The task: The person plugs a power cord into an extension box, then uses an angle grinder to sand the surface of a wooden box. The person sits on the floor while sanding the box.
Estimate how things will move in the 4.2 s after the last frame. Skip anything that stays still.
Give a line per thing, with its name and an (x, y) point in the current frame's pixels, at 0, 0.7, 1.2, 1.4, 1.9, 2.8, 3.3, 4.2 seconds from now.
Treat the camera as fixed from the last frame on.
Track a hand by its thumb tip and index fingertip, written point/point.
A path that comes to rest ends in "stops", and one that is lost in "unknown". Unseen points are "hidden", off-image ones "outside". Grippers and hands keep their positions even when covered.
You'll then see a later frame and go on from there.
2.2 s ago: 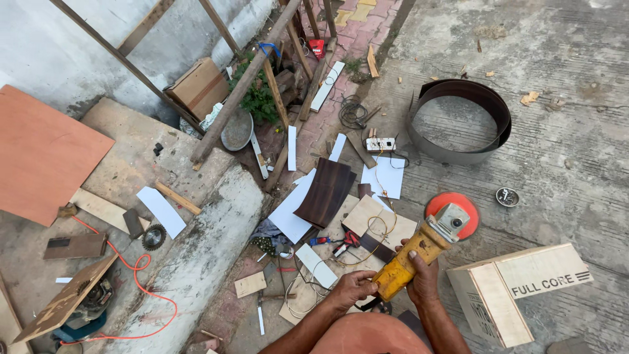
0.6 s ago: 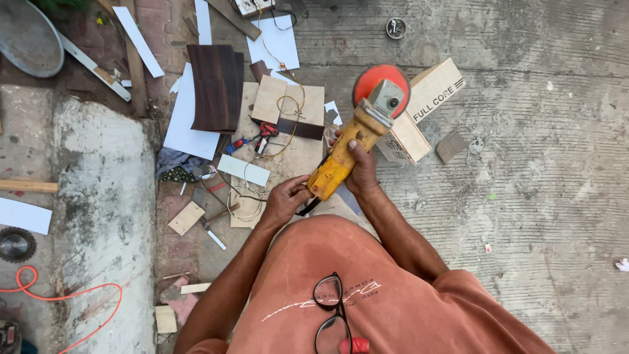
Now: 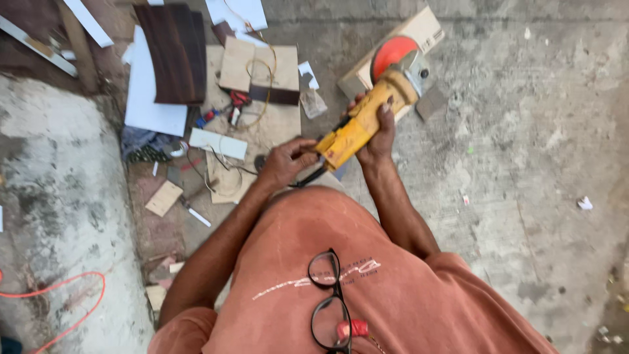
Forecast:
yellow angle grinder with red disc: (371, 113) (415, 121) (431, 143) (436, 123) outside outside outside outside
left hand: (315, 155)/(314, 141) (303, 180)/(304, 168) (244, 202)/(244, 191) (236, 184)/(236, 178) (253, 92)/(248, 91) outside outside outside
right hand: (384, 105)/(366, 93) (444, 116)/(416, 99) (460, 136)/(437, 120) (464, 116)/(444, 102) outside outside outside outside

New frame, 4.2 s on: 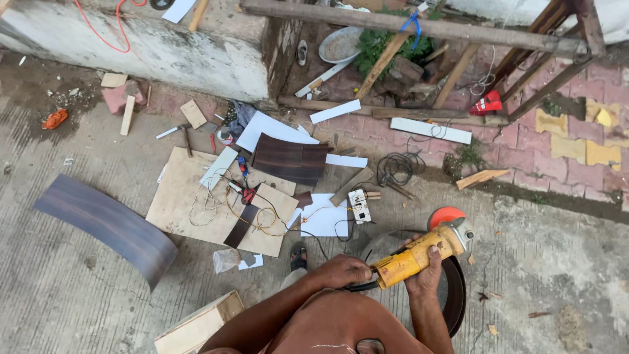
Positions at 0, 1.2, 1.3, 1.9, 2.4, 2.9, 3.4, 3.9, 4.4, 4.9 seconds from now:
yellow angle grinder with red disc: (423, 252) (419, 245) (420, 246) (413, 251) (413, 252) (431, 265) (439, 269) (438, 269) (437, 273) (443, 280)
left hand: (368, 276)/(369, 273) (369, 273)/(369, 274) (370, 274)/(368, 276) (359, 274)/(360, 276) (360, 273)/(361, 276) (372, 280)/(371, 282) (380, 284)/(378, 287) (380, 282)/(377, 284) (381, 287)/(378, 290) (384, 291)/(380, 291)
right hand: (434, 249)/(418, 238) (416, 243)/(411, 231) (417, 246)/(413, 234) (410, 251)/(410, 241) (411, 250)/(410, 240) (429, 264)/(428, 252) (439, 270)/(439, 258) (437, 268)/(437, 256) (437, 274)/(436, 262) (444, 282)/(442, 270)

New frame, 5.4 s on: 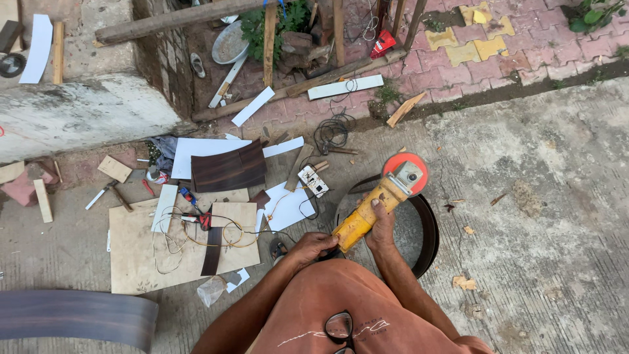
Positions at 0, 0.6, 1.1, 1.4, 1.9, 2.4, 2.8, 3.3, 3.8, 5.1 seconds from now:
right hand: (374, 202)/(372, 194) (377, 201)/(376, 192) (380, 204)/(379, 193) (380, 202)/(376, 193) (367, 199)/(360, 188) (366, 197)/(363, 187) stops

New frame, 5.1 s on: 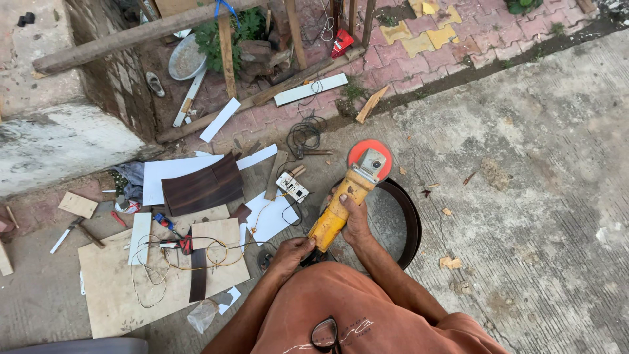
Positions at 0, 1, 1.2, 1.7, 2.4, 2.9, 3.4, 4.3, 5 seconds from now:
yellow angle grinder with red disc: (351, 194) (348, 193) (349, 198) (292, 191) (226, 319) outside outside outside outside
left hand: (314, 241)/(317, 246) (310, 243)/(310, 247) (313, 245)/(313, 250) (319, 247)/(281, 223) (279, 320)/(247, 338) outside outside (257, 342)/outside (260, 339)/outside
right hand: (342, 197)/(339, 189) (341, 197)/(338, 188) (343, 202)/(338, 193) (289, 220)/(282, 202) (244, 343)/(235, 341) outside outside outside outside

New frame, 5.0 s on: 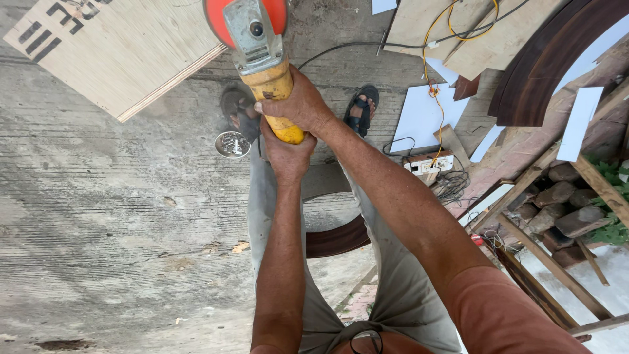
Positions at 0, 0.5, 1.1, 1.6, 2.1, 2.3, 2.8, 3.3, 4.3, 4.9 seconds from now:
yellow angle grinder with red disc: (265, 71) (249, 68) (258, 64) (238, 60) (232, 58) (234, 56) (244, 42) (232, 40) (253, 55) (280, 72)
left hand: (320, 120)/(265, 95) (310, 121)/(256, 101) (312, 117)/(260, 93) (302, 113)/(250, 93) (300, 108)/(246, 83) (301, 112)/(248, 89) (300, 110)/(252, 86) (296, 105)/(243, 79) (304, 128)/(258, 102) (315, 144)/(273, 113)
right hand: (236, 103)/(248, 57) (229, 104)/(241, 60) (234, 98)/(243, 54) (215, 96)/(226, 51) (218, 98)/(228, 55) (217, 94)/(227, 52) (217, 77)/(231, 35) (207, 76)/(220, 34) (238, 90)/(246, 56) (261, 107)/(270, 78)

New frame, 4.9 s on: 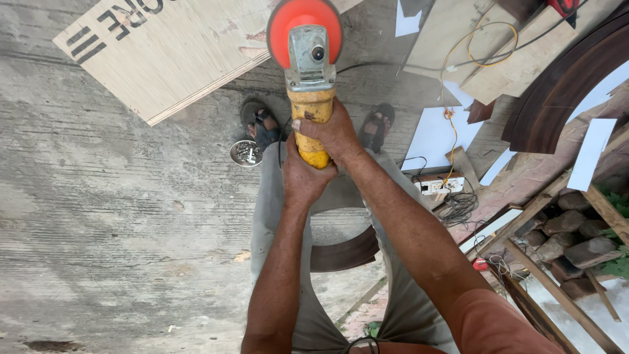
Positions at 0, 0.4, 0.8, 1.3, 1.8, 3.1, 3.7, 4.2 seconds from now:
yellow angle grinder with red disc: (310, 88) (261, 45) (269, 36) (266, 48) (286, 33) (251, 30) (231, 33) (218, 35)
left hand: (337, 160)/(298, 127) (309, 117)/(267, 88) (313, 106)/(265, 73) (299, 133)/(262, 96) (292, 132)/(261, 87) (264, 121)/(232, 77) (260, 125)/(228, 88) (251, 124)/(215, 90)
right hand: (290, 121)/(300, 93) (237, 71)/(249, 37) (238, 48)/(251, 16) (243, 78)/(253, 47) (263, 67)/(270, 47) (230, 60)/(231, 39) (216, 72)/(214, 48) (204, 73)/(201, 47)

